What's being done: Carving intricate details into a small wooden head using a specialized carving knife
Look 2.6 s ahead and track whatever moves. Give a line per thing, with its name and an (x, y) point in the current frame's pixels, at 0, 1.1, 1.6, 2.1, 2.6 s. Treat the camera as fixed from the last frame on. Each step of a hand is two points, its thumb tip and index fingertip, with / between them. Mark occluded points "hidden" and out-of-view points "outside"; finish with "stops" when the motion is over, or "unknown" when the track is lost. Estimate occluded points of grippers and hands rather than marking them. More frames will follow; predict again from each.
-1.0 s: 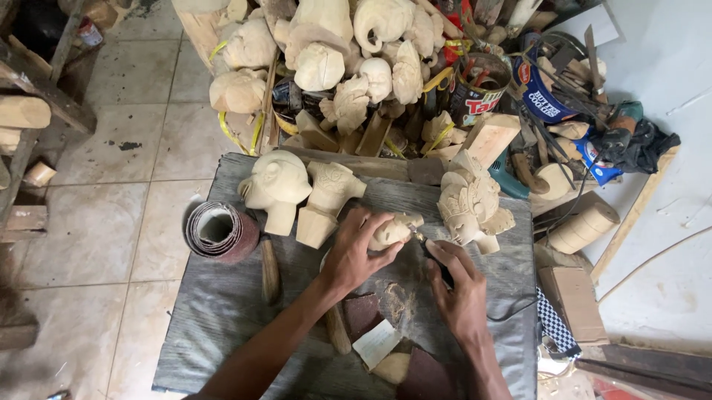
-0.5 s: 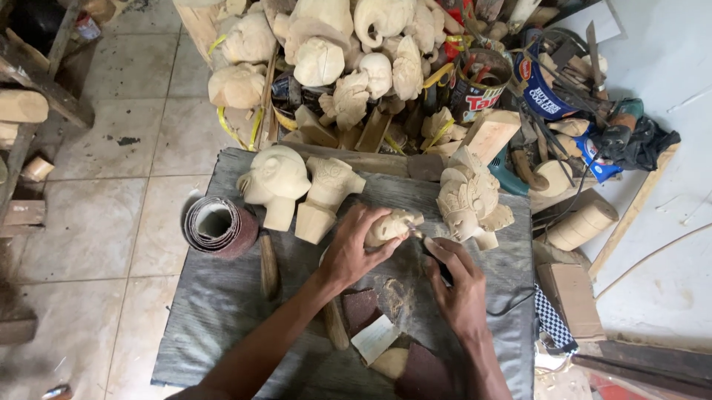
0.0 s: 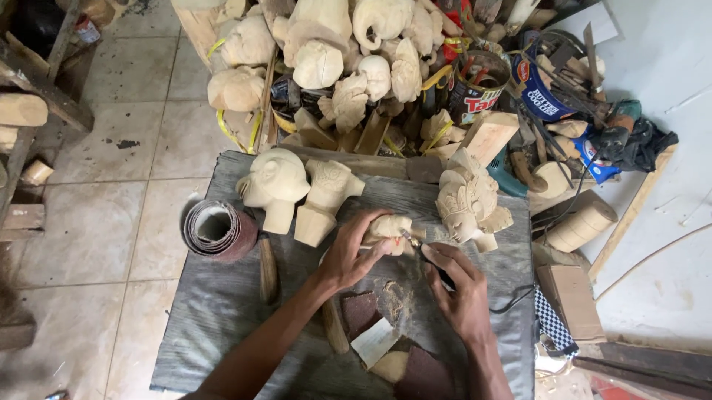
black corded rotary carving tool: (435, 263) (446, 260) (443, 263) (442, 264) (457, 256)
right hand: (428, 267)/(425, 247) (438, 262)/(434, 242) (433, 268)/(427, 243) (433, 268)/(427, 243) (447, 258)/(448, 236)

